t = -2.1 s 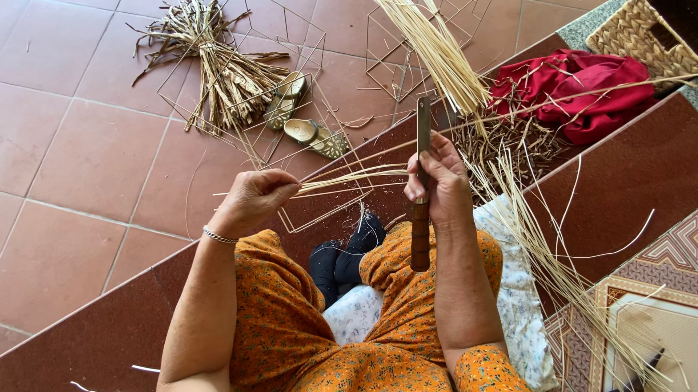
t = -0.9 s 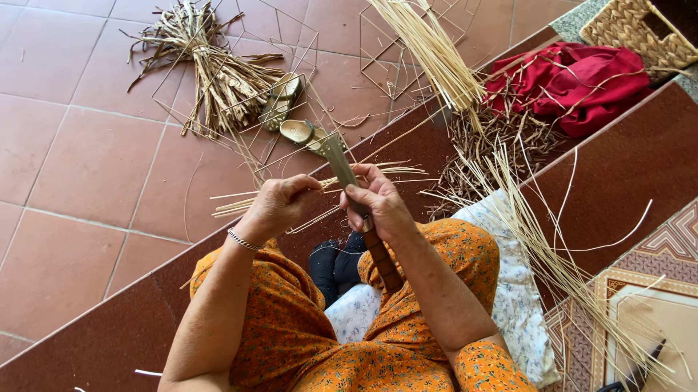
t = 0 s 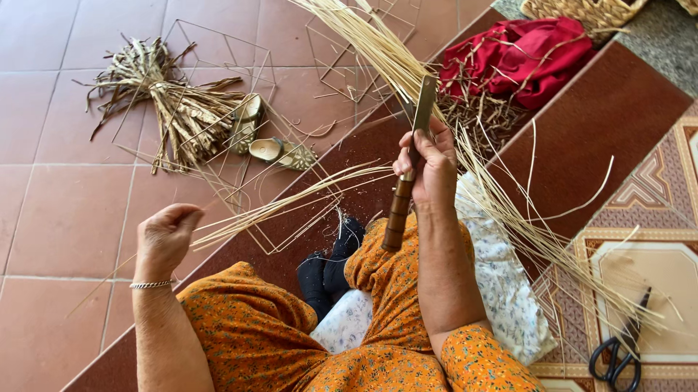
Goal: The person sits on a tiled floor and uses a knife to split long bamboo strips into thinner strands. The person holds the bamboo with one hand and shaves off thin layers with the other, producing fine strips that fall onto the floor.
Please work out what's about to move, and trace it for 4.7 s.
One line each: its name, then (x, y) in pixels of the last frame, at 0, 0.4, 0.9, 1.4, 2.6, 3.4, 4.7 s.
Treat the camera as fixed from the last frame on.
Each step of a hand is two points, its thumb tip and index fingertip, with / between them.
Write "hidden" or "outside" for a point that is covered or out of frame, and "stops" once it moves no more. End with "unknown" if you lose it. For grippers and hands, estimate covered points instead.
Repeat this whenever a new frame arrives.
knife with wooden handle: (410, 163) (346, 184) (395, 187) (414, 175) (382, 181) (335, 225) (362, 204)
thin bamboo strip: (196, 215) (282, 178) hidden hidden hidden hidden hidden
thin bamboo strip: hidden hidden hidden hidden (281, 200) (405, 123) (295, 199)
left hand: (200, 215)/(200, 210) (283, 185)/(289, 179) (477, 202)/(499, 180) (287, 185)/(287, 179) (300, 218)/(300, 214) (303, 204)/(303, 197) (280, 207)/(284, 203)
right hand: (420, 132)/(423, 115) (344, 179)/(328, 147) (394, 182)/(373, 151) (422, 142)/(421, 123) (380, 152)/(373, 134) (318, 203)/(313, 190) (352, 179)/(349, 166)

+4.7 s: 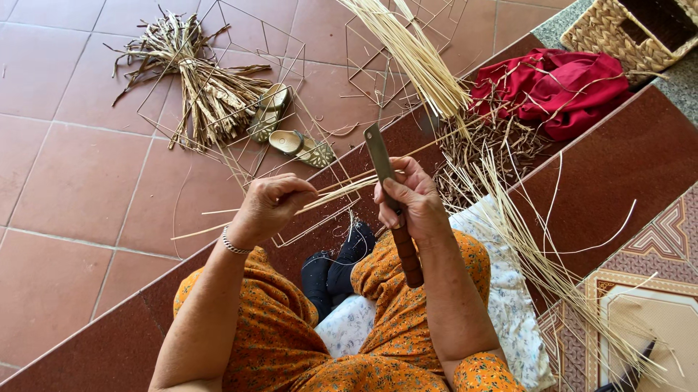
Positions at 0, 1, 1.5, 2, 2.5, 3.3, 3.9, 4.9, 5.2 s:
knife with wooden handle: (394, 205) (410, 199) (408, 201) (383, 212) (375, 215) (371, 217) (375, 215) (370, 217) (379, 211)
thin bamboo strip: (327, 191) (284, 204) (259, 183) (271, 174) (268, 145) (445, 141) (408, 150) (368, 179) (329, 195)
left hand: (310, 196)/(315, 193) (281, 202)/(284, 196) (269, 186)/(273, 180) (278, 176)/(277, 171) (311, 171)/(315, 156) (325, 182)/(327, 175) (330, 199)/(327, 195) (326, 201)/(326, 193) (316, 203)/(317, 200)
right hand: (388, 179)/(386, 166) (408, 171)/(408, 160) (407, 171)/(400, 144) (376, 183)/(365, 156) (374, 183)/(360, 155) (362, 199)/(354, 160) (365, 191)/(363, 175) (360, 192)/(358, 183) (368, 188)/(367, 178)

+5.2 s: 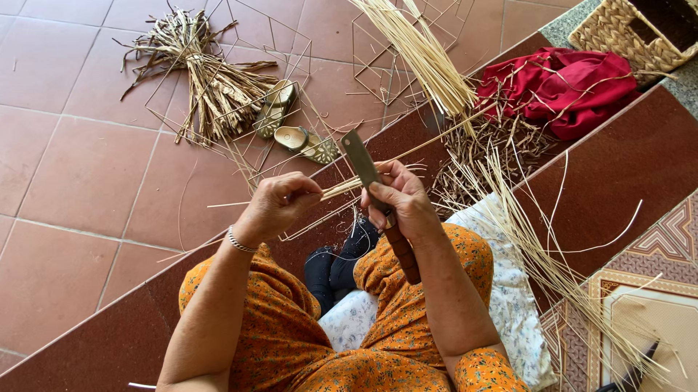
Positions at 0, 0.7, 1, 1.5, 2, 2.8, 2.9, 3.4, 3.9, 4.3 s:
knife with wooden handle: (382, 207) (373, 211) (383, 207) (403, 197) (424, 187) (409, 193) (380, 211) (388, 204) (357, 219) (391, 201)
thin bamboo strip: (333, 189) (313, 200) (291, 207) (273, 206) (244, 211) (392, 152) (390, 153) (408, 149) (350, 179) (336, 183)
left hand: (320, 198)/(320, 195) (325, 199)/(327, 193) (313, 201)/(315, 197) (297, 202)/(300, 196) (281, 190)/(285, 183) (297, 195)/(301, 191) (310, 194)/(314, 190) (307, 199)/(312, 194) (324, 198)/(327, 193) (297, 203)/(302, 200)
right hand: (372, 183)/(371, 174) (363, 187)/(363, 179) (374, 182)/(374, 171) (398, 171)/(398, 159) (426, 154)/(424, 144) (405, 165)/(404, 141) (366, 189)/(362, 165) (379, 180)/(376, 162) (347, 197)/(348, 184) (386, 177)/(385, 163)

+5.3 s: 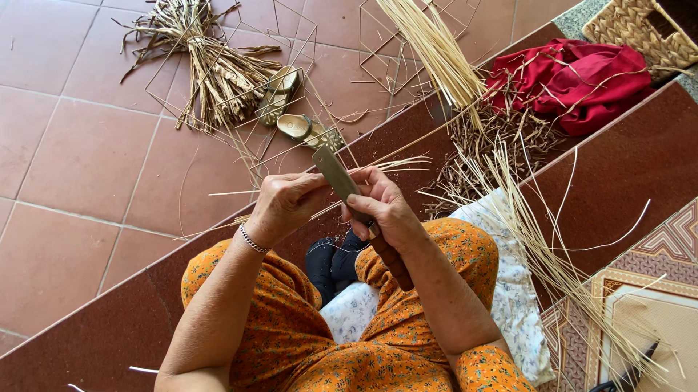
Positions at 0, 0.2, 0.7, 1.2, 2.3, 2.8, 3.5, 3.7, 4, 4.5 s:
knife with wooden handle: (363, 218) (381, 206) (366, 216) (395, 197) (414, 188) (439, 179) (379, 203) (392, 195) (386, 202) (381, 204)
thin bamboo strip: (338, 181) (334, 175) (351, 178) (322, 181) (258, 199) (217, 113) (370, 150) (424, 138) (451, 121) (447, 121)
left hand: (328, 191)/(332, 179) (317, 185)/(321, 176) (329, 196)/(332, 183) (308, 190)/(312, 180) (292, 191)/(297, 182) (207, 120)/(203, 118) (313, 158)/(317, 154) (334, 176)/(340, 176) (327, 166)/(326, 159) (332, 183)/(330, 180)
right hand: (351, 196)/(349, 180) (370, 180)/(368, 162) (353, 192)/(350, 179) (389, 174)/(387, 158) (413, 162)/(415, 147) (445, 148)/(445, 132) (372, 178)/(364, 150) (386, 170)/(383, 141) (377, 178)/(370, 150) (372, 179)/(371, 162)

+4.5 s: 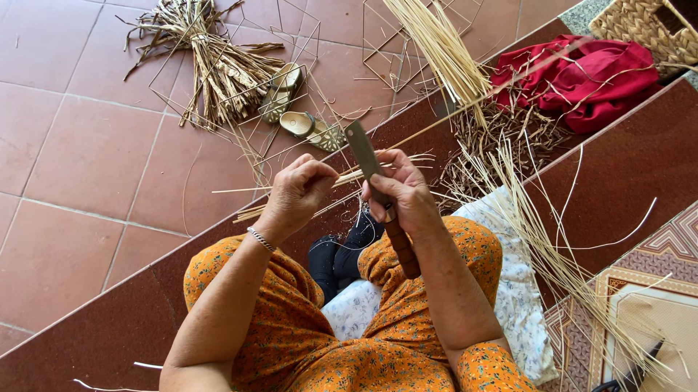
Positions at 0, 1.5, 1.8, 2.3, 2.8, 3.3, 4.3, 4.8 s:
knife with wooden handle: (383, 200) (413, 182) (428, 177) (397, 182) (368, 183) (400, 200) (424, 174) (418, 176)
thin bamboo strip: (449, 117) (292, 178) (254, 180) (281, 97) (500, 171) hidden hidden hidden
thin bamboo strip: hidden hidden hidden hidden hidden hidden (290, 178) (258, 164)
left hand: (333, 179)/(332, 177) (280, 182)/(280, 180) (245, 182)/(246, 177) (251, 143)/(250, 141) (541, 206)/(540, 204) (469, 141)/(478, 141) (303, 176)/(306, 176) (266, 165)/(267, 166)
right hand: (373, 176)/(373, 158) (411, 158)/(415, 143) (429, 152)/(432, 137) (399, 158)/(403, 135) (359, 167)/(361, 148) (402, 144)/(399, 132) (429, 147)/(429, 126) (422, 149)/(421, 128)

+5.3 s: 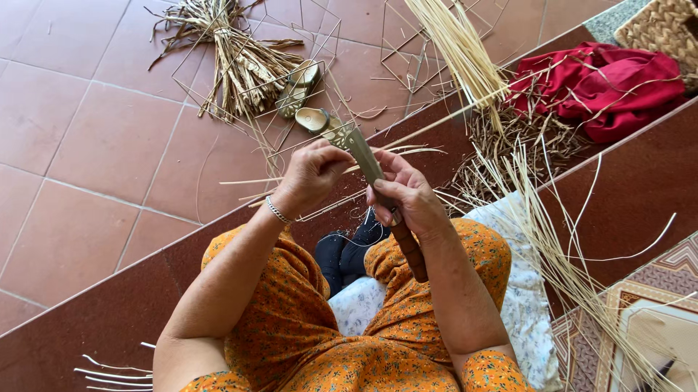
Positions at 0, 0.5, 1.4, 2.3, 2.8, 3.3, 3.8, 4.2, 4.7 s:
knife with wooden handle: (387, 205) (416, 190) (405, 196) (386, 201) (394, 198) (423, 183) (423, 179) (400, 191) (448, 173)
thin bamboo strip: (447, 118) (451, 114) (443, 135) (425, 144) (418, 146) (381, 160) (359, 166) (332, 175) (277, 170)
left hand: (349, 166)/(350, 162) (334, 175)/(337, 169) (327, 184)/(332, 178) (349, 178)/(347, 173) (342, 183)/(344, 176) (311, 182)/(314, 178) (306, 178)/(312, 170) (333, 180)/(336, 174) (297, 165)/(298, 162)
right hand: (377, 181)/(367, 155) (406, 168)/(403, 142) (399, 173)/(399, 158) (375, 179)/(379, 167) (384, 176)/(388, 161) (417, 161)/(424, 149) (421, 157)/(428, 147) (392, 169)/(396, 160) (458, 144)/(459, 132)

